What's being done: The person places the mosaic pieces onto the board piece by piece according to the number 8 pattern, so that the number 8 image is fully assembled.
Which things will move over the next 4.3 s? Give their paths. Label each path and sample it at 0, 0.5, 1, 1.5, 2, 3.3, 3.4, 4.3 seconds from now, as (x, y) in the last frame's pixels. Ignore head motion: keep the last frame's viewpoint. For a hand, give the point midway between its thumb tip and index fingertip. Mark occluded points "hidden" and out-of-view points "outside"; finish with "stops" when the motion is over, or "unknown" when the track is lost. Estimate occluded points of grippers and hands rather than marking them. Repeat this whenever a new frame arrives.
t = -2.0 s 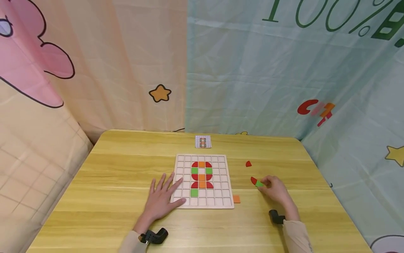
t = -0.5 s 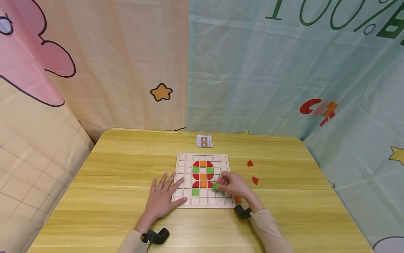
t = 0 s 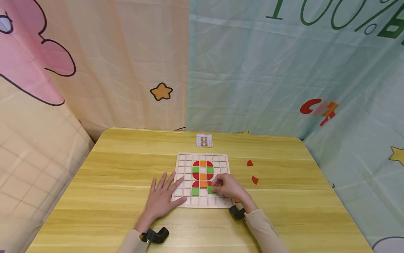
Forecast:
red quarter-circle tile: (250, 163) (250, 163) (250, 163) (250, 163) (248, 164) (219, 177) (213, 180) (196, 199)
right hand: (210, 191) (210, 193) (212, 192) (245, 162) (250, 163) (217, 180) (211, 184) (193, 202)

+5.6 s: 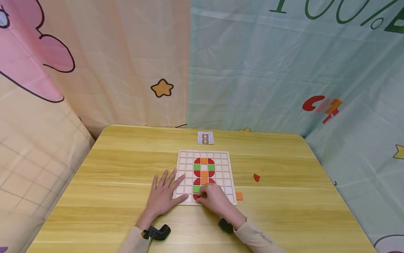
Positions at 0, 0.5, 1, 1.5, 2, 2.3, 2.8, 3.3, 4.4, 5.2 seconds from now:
orange square tile: (239, 196) (239, 196) (239, 196) (240, 195) (240, 197) (241, 197) (239, 193) (211, 198) (205, 198) (205, 198)
right hand: (195, 201) (200, 203) (226, 194) (236, 197) (238, 200) (239, 200) (238, 195) (212, 198) (204, 198) (219, 193)

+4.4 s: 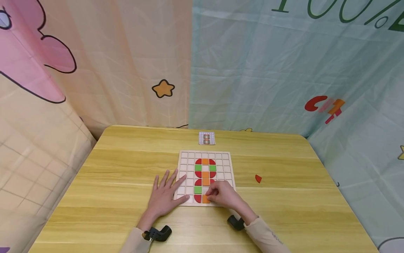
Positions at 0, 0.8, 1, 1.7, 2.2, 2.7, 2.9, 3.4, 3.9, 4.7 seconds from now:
red quarter-circle tile: (258, 179) (258, 179) (257, 178) (254, 178) (249, 184) (248, 184) (248, 184) (249, 184) (242, 185) (217, 197)
right hand: (206, 199) (220, 194) (238, 185) (254, 182) (249, 185) (248, 186) (248, 184) (249, 186) (240, 186) (217, 199)

